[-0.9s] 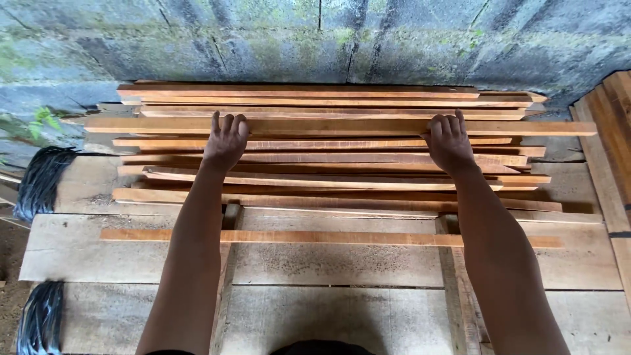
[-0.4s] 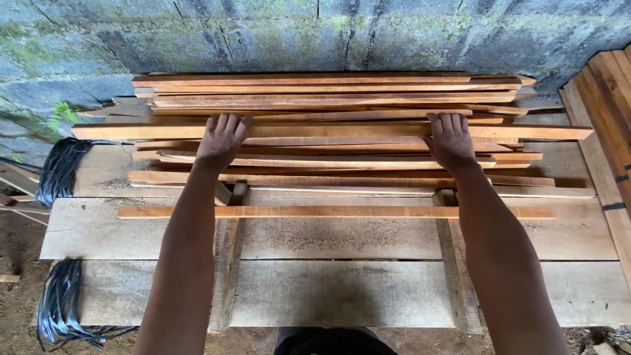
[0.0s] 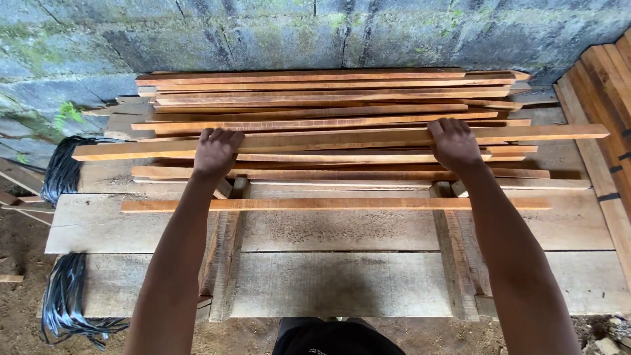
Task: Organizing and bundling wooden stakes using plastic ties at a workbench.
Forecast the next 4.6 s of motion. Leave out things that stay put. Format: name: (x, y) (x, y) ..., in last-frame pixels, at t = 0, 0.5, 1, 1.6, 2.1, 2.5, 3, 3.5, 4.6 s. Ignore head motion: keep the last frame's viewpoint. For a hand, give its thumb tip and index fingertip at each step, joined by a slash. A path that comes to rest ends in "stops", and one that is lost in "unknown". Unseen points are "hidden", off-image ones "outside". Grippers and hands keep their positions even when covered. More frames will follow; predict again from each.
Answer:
long wooden stake: (340, 141) (342, 166) (342, 185) (334, 203) (336, 206) (339, 211) (339, 215) (344, 207) (341, 210)
left hand: (235, 146)/(239, 138) (251, 176)/(236, 160) (263, 195)/(247, 172) (268, 211)/(256, 193) (270, 211)/(261, 198) (275, 223)/(263, 206) (321, 224)/(307, 212) (307, 202)/(293, 211) (284, 198)/(266, 216)
right hand: (431, 137)/(434, 127) (427, 173)/(434, 152) (421, 191)/(433, 169) (405, 213)/(415, 195) (406, 212)/(410, 197) (398, 220)/(406, 206) (357, 223)/(370, 215) (375, 201)/(391, 212) (388, 192)/(399, 207)

